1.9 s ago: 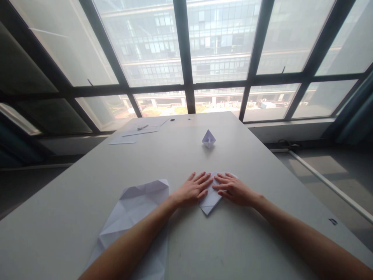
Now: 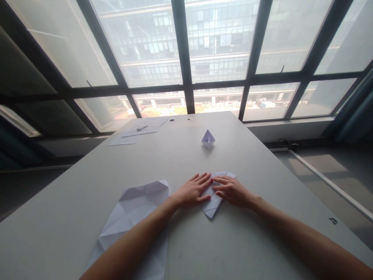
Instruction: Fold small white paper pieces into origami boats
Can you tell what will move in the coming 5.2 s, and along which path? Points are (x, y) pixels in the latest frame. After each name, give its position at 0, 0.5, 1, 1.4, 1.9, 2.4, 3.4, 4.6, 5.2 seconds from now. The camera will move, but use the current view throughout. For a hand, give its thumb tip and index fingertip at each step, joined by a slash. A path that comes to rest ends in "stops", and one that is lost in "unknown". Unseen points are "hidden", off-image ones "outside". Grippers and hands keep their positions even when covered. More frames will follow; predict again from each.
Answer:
folded white paper triangle: (215, 193) (215, 191) (215, 191) (215, 191) (215, 191) (215, 191) (215, 191) (217, 180) (213, 178)
right hand: (217, 193)/(211, 191) (218, 193)/(210, 186) (218, 191)/(210, 185) (218, 192)/(211, 186) (219, 183)/(219, 171) (217, 192)/(210, 183) (217, 194)/(209, 185) (221, 184)/(216, 175) (218, 189)/(215, 181)

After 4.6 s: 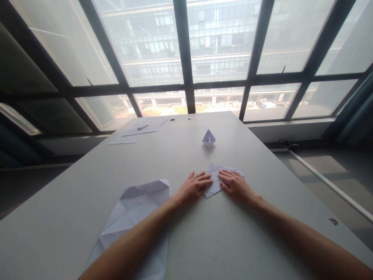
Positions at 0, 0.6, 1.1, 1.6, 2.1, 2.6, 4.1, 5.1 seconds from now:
folded white paper triangle: (217, 180) (214, 177) (214, 180) (214, 180) (214, 178) (213, 178) (214, 173) (213, 172)
left hand: (207, 186)/(215, 182) (210, 189)/(209, 177) (200, 178)/(206, 177) (210, 188)/(218, 182) (208, 187)/(216, 179) (207, 188)/(213, 178) (205, 179)/(212, 178) (212, 191)/(215, 177)
right hand: (221, 184)/(216, 175) (219, 189)/(215, 181) (227, 177)/(220, 175) (221, 185)/(212, 182) (221, 187)/(212, 177) (221, 187)/(215, 176) (226, 178)/(215, 177) (216, 192)/(212, 176)

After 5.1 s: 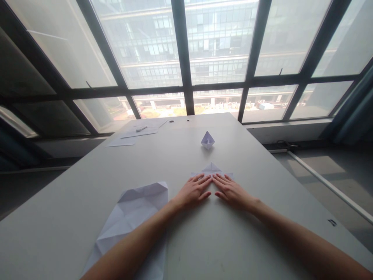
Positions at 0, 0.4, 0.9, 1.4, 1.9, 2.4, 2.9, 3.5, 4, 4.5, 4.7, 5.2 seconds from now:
folded white paper triangle: (212, 173) (212, 173) (211, 175) (211, 176) (211, 177) (215, 181) (216, 183) (216, 182) (211, 174) stops
left hand: (211, 194)/(214, 178) (210, 192)/(213, 179) (210, 192)/(213, 181) (209, 192)/(213, 181) (209, 193)/(215, 183) (211, 201)/(219, 187) (211, 199)/(219, 188) (211, 200)/(219, 188) (198, 178)/(197, 168) (196, 177)/(195, 172) (195, 176)/(195, 175) (196, 176)/(197, 177)
right hand: (215, 194)/(211, 178) (216, 191)/(211, 178) (217, 189)/(213, 180) (217, 189)/(212, 182) (231, 173)/(226, 169) (224, 185)/(228, 180) (226, 186)/(228, 182) (224, 183)/(224, 182) (223, 178)/(223, 176) stops

